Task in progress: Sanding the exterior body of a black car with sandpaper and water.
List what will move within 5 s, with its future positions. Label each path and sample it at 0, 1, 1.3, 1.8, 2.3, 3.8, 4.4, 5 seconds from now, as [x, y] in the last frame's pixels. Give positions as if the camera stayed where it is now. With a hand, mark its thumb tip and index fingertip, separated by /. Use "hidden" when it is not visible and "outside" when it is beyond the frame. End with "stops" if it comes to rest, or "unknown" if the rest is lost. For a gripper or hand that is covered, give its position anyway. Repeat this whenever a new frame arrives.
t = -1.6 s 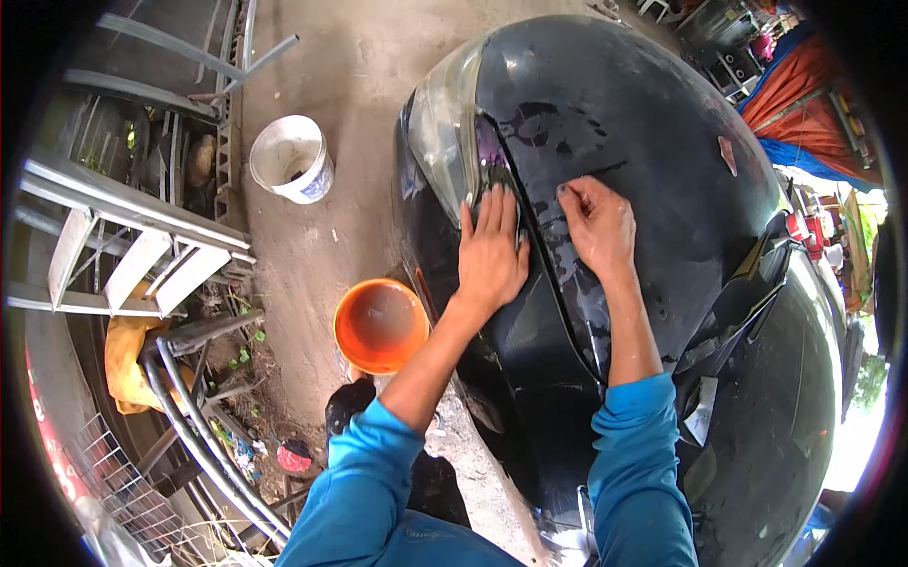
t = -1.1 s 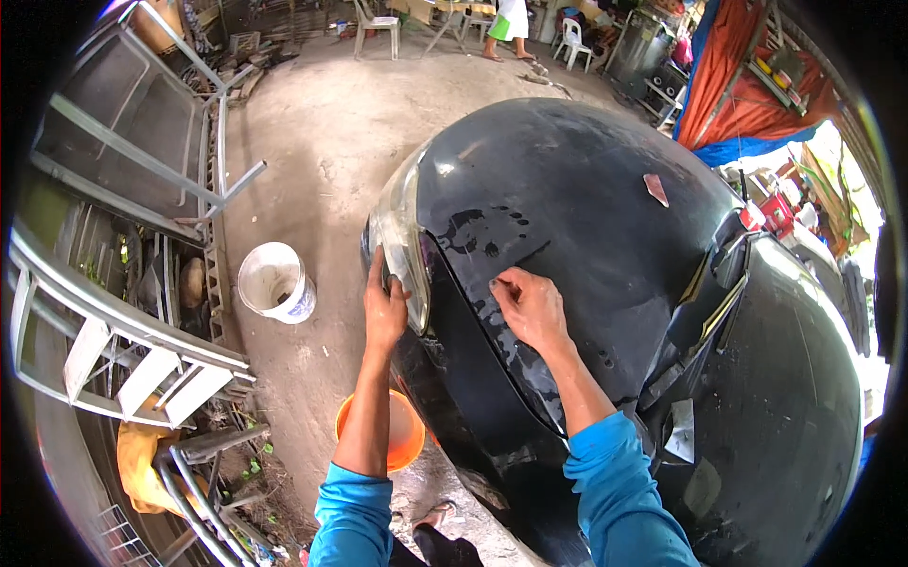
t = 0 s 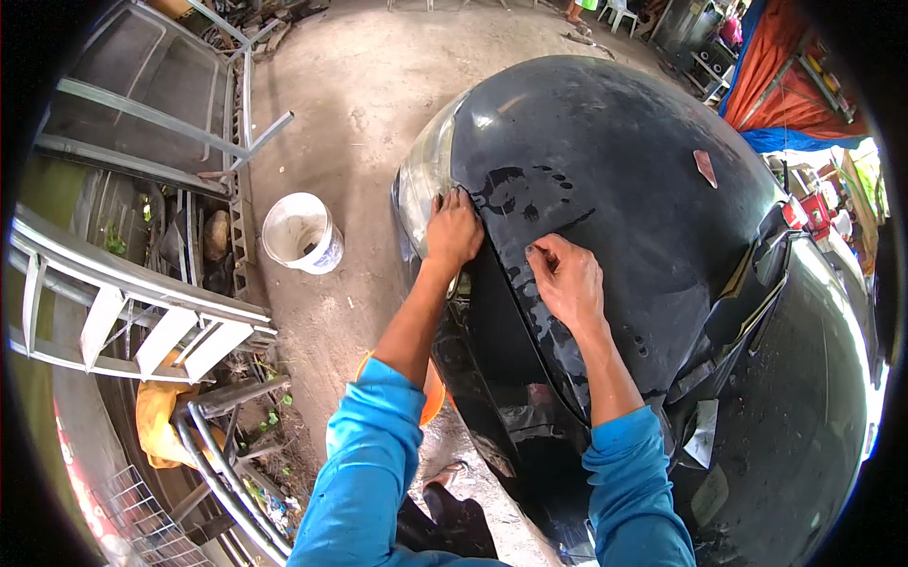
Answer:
folded grey sandpaper: hidden [473, 242] [519, 356] [485, 279] [517, 337] [484, 315] [490, 335] [570, 431]
left hand: [475, 227]/[463, 195] [489, 257]/[475, 220] [532, 370]/[524, 328] [512, 307]/[498, 269] [537, 357]/[523, 315] [517, 330]/[489, 297] [515, 345]/[487, 308] [579, 463]/[587, 420]
right hand: [533, 253]/[540, 254] [532, 244]/[539, 246] [543, 247]/[550, 250] [534, 245]/[542, 246] [537, 244]/[545, 245] [541, 244]/[548, 246] [539, 242]/[545, 243] [542, 236]/[548, 233]

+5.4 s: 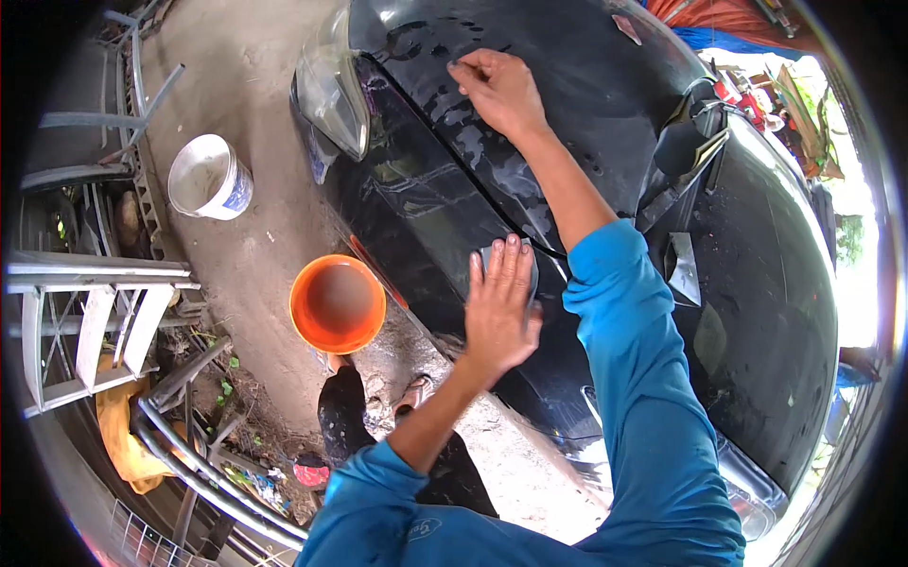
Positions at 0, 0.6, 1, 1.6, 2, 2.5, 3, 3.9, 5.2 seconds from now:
folded grey sandpaper: [508, 269] [521, 270] [579, 347] [450, 389] [368, 354] [370, 317] [334, 336] [613, 340] [611, 350]
left hand: [533, 306]/[530, 246] [545, 318]/[549, 256] [585, 371]/[600, 321] [451, 397]/[460, 379] [354, 357]/[348, 343] [315, 423]/[302, 404] [280, 402]/[276, 391] [513, 239]/[512, 189] [508, 245]/[509, 197]
right hand: [451, 65]/[458, 68] [478, 85]/[480, 87] [512, 122]/[513, 125] [472, 381]/[479, 349] [380, 359]/[383, 349] [365, 315]/[367, 313] [327, 341]/[332, 329] [609, 375]/[629, 332] [590, 358]/[626, 313]

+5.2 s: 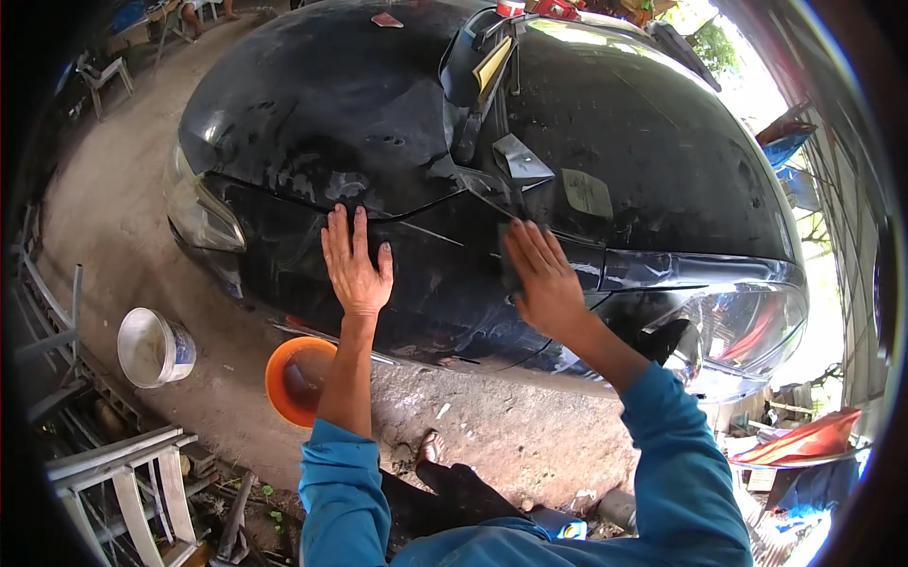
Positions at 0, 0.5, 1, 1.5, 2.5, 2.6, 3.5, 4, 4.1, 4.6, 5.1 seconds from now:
folded grey sandpaper: [516, 259] [531, 262] [455, 244] [462, 247] [471, 240] [455, 248] [492, 229] [456, 236] [482, 222] [458, 231] [486, 222]
right hand: [507, 278]/[504, 224] [526, 287]/[517, 239] [481, 272]/[451, 225] [493, 267]/[445, 227] [489, 271]/[454, 228] [485, 273]/[447, 228] [498, 258]/[465, 216] [486, 257]/[446, 219] [501, 249]/[462, 211] [485, 254]/[454, 214] [499, 251]/[468, 211]

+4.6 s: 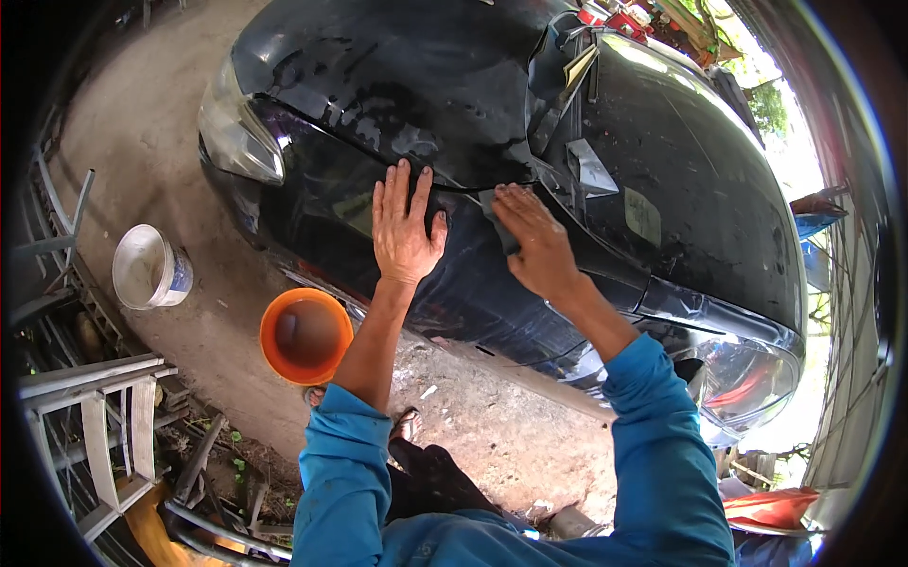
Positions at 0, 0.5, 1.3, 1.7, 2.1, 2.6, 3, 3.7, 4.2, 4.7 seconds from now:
folded grey sandpaper: [501, 220] [531, 218] [542, 225] [596, 290] [576, 282] [512, 283] [466, 311] [547, 272] [524, 250] [562, 255]
left hand: [437, 211]/[424, 168] [431, 212]/[417, 170] [437, 209]/[424, 165] [434, 206]/[422, 163] [429, 209]/[418, 165] [419, 214]/[423, 169] [439, 292]/[426, 247] [549, 282]/[542, 263] [513, 259]/[532, 234] [548, 278]/[562, 241]
right hand: [521, 249]/[502, 202] [536, 250]/[517, 203] [534, 254]/[518, 205] [603, 312]/[584, 268] [573, 298]/[554, 256] [523, 295]/[503, 260] [472, 323]/[464, 295] [507, 414]/[498, 398] [447, 444]/[443, 438] [419, 489]/[415, 488]

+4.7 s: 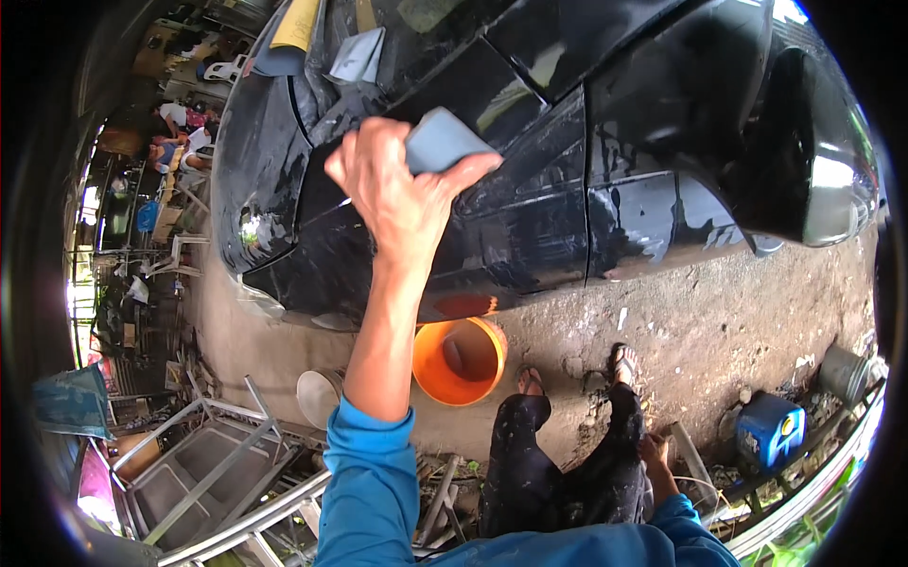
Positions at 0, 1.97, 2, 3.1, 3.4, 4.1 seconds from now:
folded grey sandpaper: [444, 143] [394, 203] [409, 179] [418, 162] [497, 354] [493, 271]
left hand: [480, 174]/[403, 144] [430, 210]/[363, 207] [442, 189]/[372, 185] [442, 170]/[380, 182] [493, 340]/[479, 338] [496, 301]/[461, 270]
right hand: [644, 434]/[642, 434] [654, 421]/[648, 425] [656, 421]/[650, 425] [673, 410]/[670, 409] [605, 360]/[590, 350] [486, 304]/[469, 265]

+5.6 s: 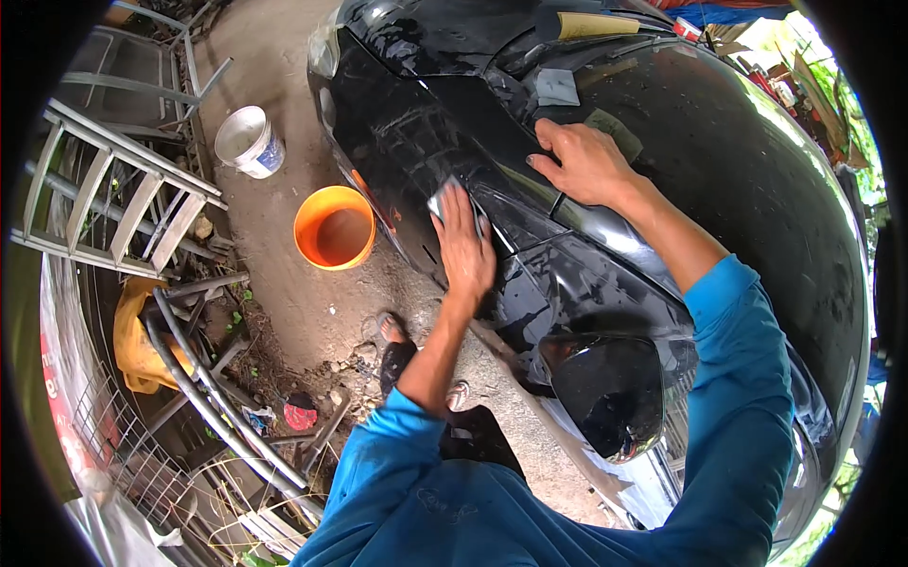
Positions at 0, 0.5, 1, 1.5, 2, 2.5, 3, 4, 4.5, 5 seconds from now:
folded grey sandpaper: [447, 207] [478, 243] [410, 178] [459, 199] [448, 155] [451, 197] [428, 121] [465, 182] [428, 120] [378, 120]
left hand: [491, 231]/[465, 196] [504, 257]/[482, 220] [455, 189]/[426, 164] [481, 210]/[461, 176] [473, 196]/[461, 153] [474, 225]/[472, 180] [469, 162]/[449, 119] [484, 195]/[468, 153] [458, 141]/[436, 108] [416, 127]/[391, 107]
right hand: [536, 161]/[551, 145] [538, 158]/[557, 146] [541, 157]/[555, 144] [548, 159]/[565, 148] [546, 159]/[564, 148] [549, 156]/[566, 148] [546, 157]/[563, 150] [556, 162]/[572, 155] [549, 160]/[567, 153] [543, 157]/[561, 150]

